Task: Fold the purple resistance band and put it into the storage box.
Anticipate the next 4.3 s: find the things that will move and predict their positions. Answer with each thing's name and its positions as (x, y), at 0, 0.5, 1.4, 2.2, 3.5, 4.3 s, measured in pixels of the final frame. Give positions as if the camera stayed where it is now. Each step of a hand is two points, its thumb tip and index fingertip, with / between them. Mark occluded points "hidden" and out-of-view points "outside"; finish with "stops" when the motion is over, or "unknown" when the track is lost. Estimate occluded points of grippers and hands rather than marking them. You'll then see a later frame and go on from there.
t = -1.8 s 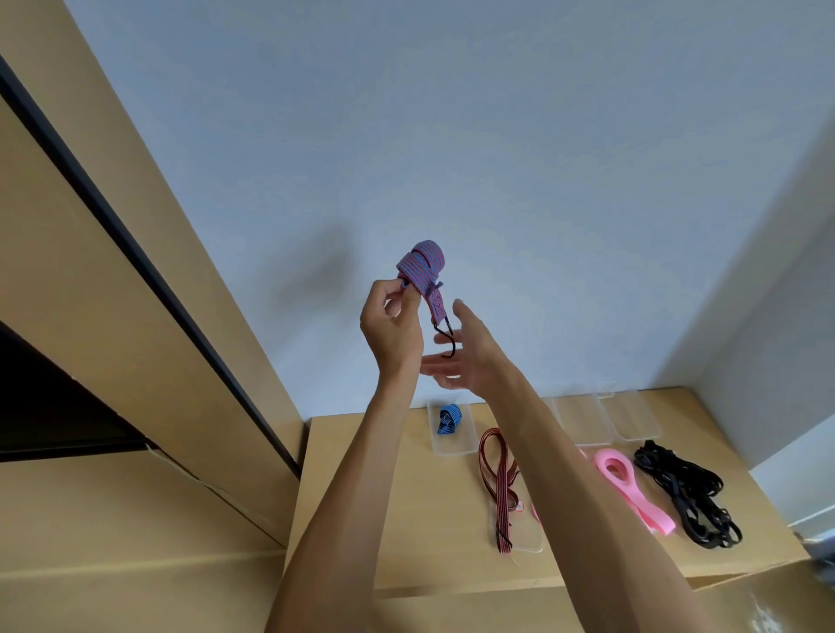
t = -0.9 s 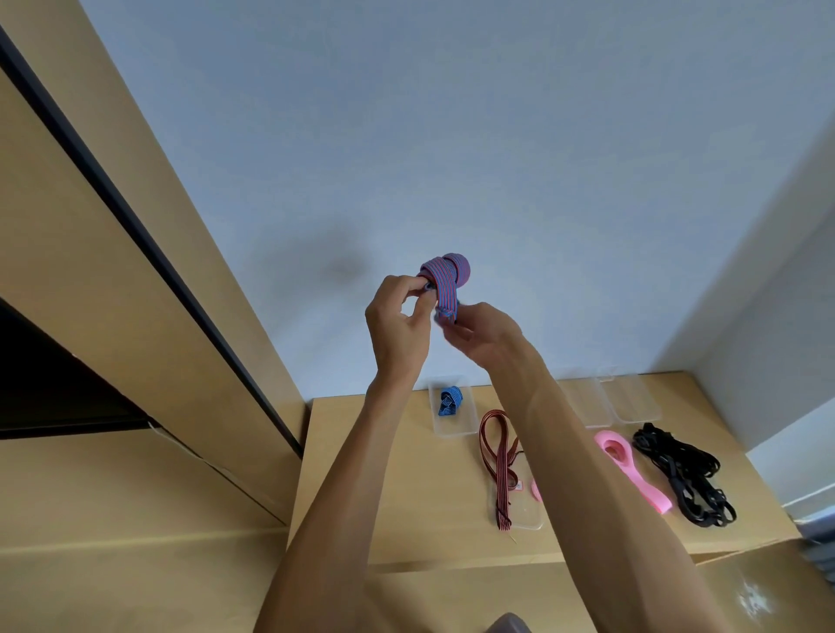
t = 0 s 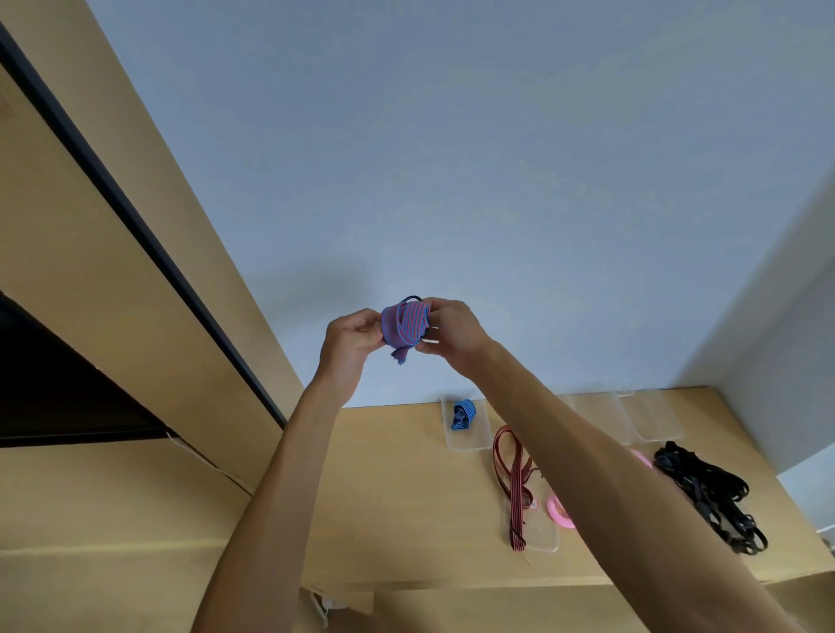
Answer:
purple striped resistance band with hooks: (404, 325) (398, 329) (414, 314) (428, 300) (445, 318) (446, 385)
left hand: (390, 329)/(394, 337) (379, 335)/(387, 336) (408, 339)/(424, 326) (419, 321)/(427, 321) (435, 329)/(446, 324) (444, 398)/(434, 389)
right hand: (425, 332)/(409, 322) (418, 314)/(405, 305) (448, 300)/(435, 289) (458, 285)/(445, 261) (458, 302)/(447, 291) (456, 392)/(450, 378)

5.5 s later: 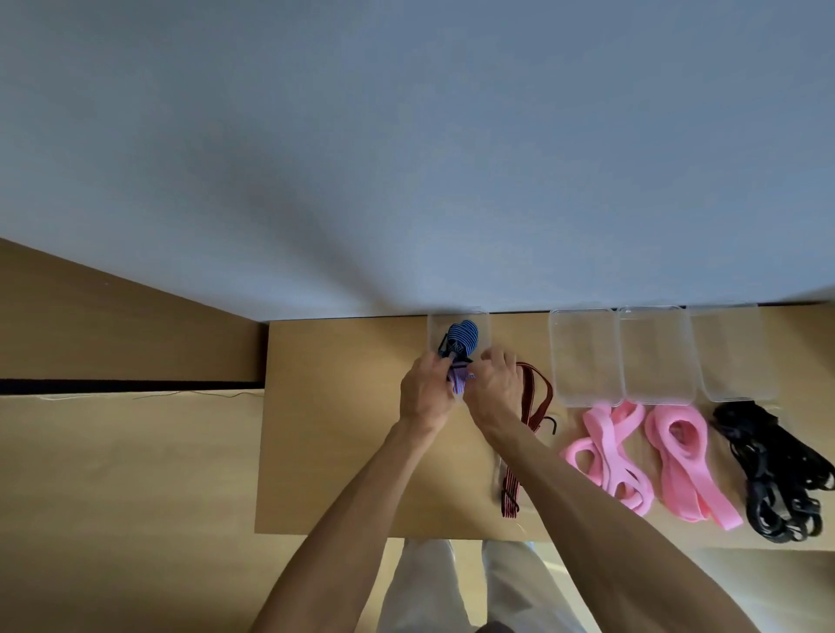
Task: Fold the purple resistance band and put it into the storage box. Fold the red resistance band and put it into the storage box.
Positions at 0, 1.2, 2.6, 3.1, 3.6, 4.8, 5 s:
red striped resistance band with hooks: (522, 424) (513, 429) (482, 471) (317, 361) (249, 414) outside outside
left hand: (446, 379)/(451, 358) (500, 451)/(499, 458) (451, 489)/(465, 484) (194, 553)/(235, 530) outside unknown
right hand: (481, 383)/(472, 379) (527, 463)/(535, 454) (478, 484)/(474, 469) outside unknown

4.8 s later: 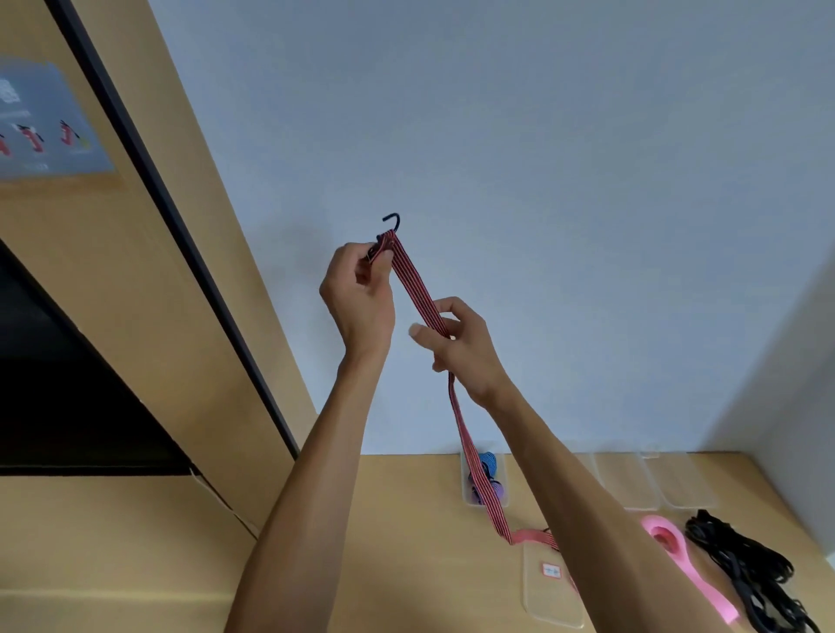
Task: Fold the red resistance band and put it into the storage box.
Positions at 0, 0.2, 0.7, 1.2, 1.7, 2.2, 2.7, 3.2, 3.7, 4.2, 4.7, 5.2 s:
red striped resistance band with hooks: (407, 274) (414, 276) (449, 307) (420, 300) (443, 378) (424, 312) (436, 257) (420, 314) (442, 351) (441, 315) (434, 340) (443, 354)
left hand: (382, 256)/(381, 258) (397, 271)/(396, 270) (436, 310)/(450, 310) (410, 304)/(409, 319) (425, 380)/(435, 383) (417, 325)/(423, 326) (424, 270)/(432, 268) (398, 319)/(406, 321) (425, 352)/(437, 350) (424, 326)/(434, 324) (416, 341)/(419, 349) (424, 349)/(431, 357)
right hand: (414, 324)/(425, 323) (440, 307)/(436, 301) (458, 300)/(450, 300) (444, 311)/(447, 330) (446, 360)/(437, 360) (444, 342)/(425, 339) (427, 294)/(436, 286) (444, 325)/(425, 309) (459, 341)/(449, 349) (444, 334)/(431, 333) (438, 344)/(434, 336) (470, 345)/(454, 349)

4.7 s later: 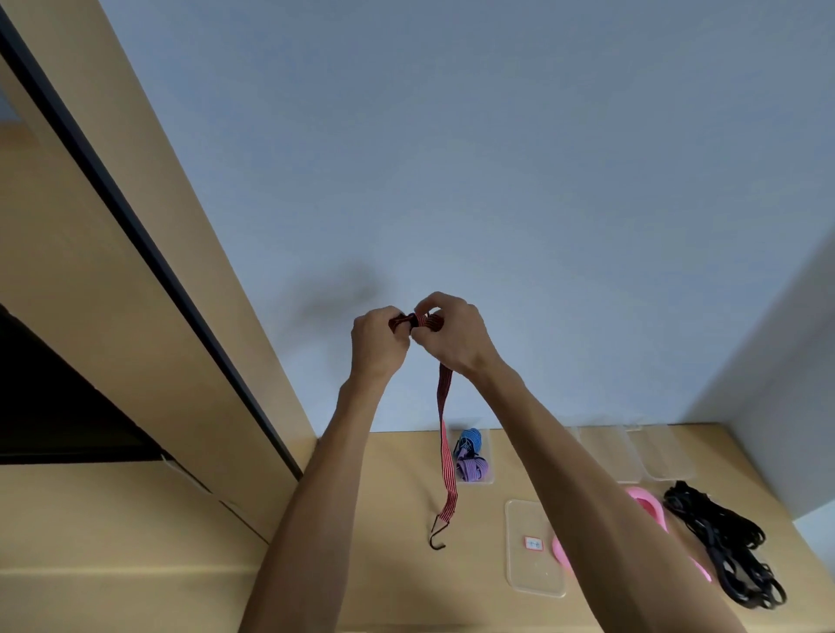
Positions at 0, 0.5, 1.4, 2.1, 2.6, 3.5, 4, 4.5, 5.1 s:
red striped resistance band with hooks: (417, 321) (427, 337) (454, 320) (434, 298) (440, 331) (448, 320) (445, 327) (453, 316) (456, 297)
left hand: (398, 322)/(402, 330) (407, 331)/(415, 340) (444, 329)/(454, 329) (420, 314)/(429, 315) (420, 332)/(429, 328) (438, 338)/(439, 320) (427, 327)/(431, 327) (433, 322)/(432, 300) (437, 300)/(440, 302)
right hand: (422, 327)/(418, 317) (457, 326)/(439, 331) (459, 319)/(445, 301) (461, 328)/(448, 334) (467, 321)/(457, 320) (452, 308)/(452, 327) (451, 339)/(440, 329) (452, 317)/(443, 313) (455, 312)/(448, 277)

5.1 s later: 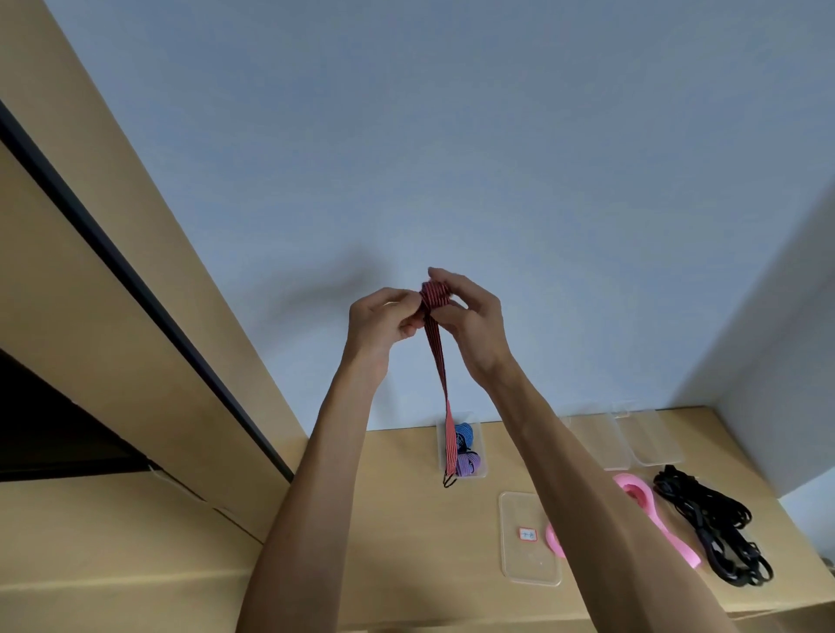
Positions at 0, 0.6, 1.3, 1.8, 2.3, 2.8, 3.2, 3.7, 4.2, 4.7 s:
red striped resistance band with hooks: (434, 295) (437, 310) (426, 328) (419, 327) (430, 358) (439, 330) (431, 317) (401, 318) (434, 364) (437, 346)
left hand: (416, 299)/(419, 301) (418, 314)/(414, 297) (411, 338)/(407, 335) (408, 342)/(414, 328) (407, 361)/(420, 346) (427, 347)/(427, 320) (423, 333)/(415, 308) (392, 327)/(390, 316) (411, 361)/(424, 346) (428, 353)/(432, 328)
right hand: (433, 311)/(426, 275) (440, 304)/(423, 319) (433, 337)/(424, 347) (422, 342)/(428, 343) (444, 333)/(433, 340) (435, 312)/(434, 315) (437, 330)/(436, 332) (433, 354)/(434, 339) (435, 335)/(428, 333) (439, 323)/(435, 331)

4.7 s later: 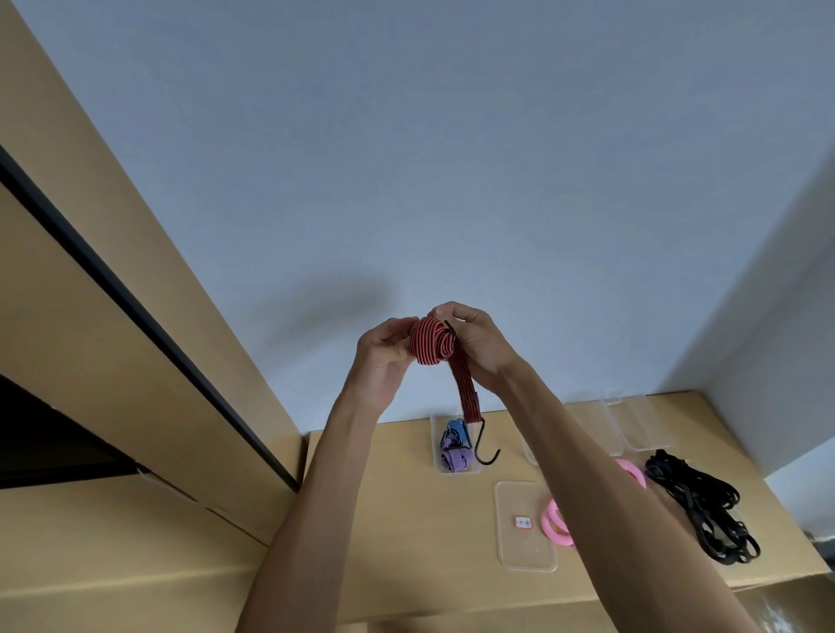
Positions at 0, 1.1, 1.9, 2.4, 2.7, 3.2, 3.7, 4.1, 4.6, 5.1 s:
red striped resistance band with hooks: (432, 341) (411, 341) (432, 347) (422, 313) (425, 314) (427, 310) (416, 296) (426, 305) (417, 305) (400, 324)
left hand: (422, 348)/(426, 322) (397, 345)/(403, 331) (425, 352)/(422, 329) (409, 327)/(417, 315) (422, 331)/(426, 311) (419, 323)/(419, 301) (406, 305)/(405, 288) (414, 311)/(414, 297) (401, 311)/(400, 297) (383, 333)/(391, 315)
right hand: (433, 317)/(429, 325) (423, 310)/(412, 333) (434, 322)/(431, 318) (444, 312)/(427, 326) (454, 318)/(443, 325) (475, 339)/(465, 318) (432, 336)/(419, 330) (420, 321)/(424, 306) (440, 314)/(428, 326) (410, 351)/(417, 331)

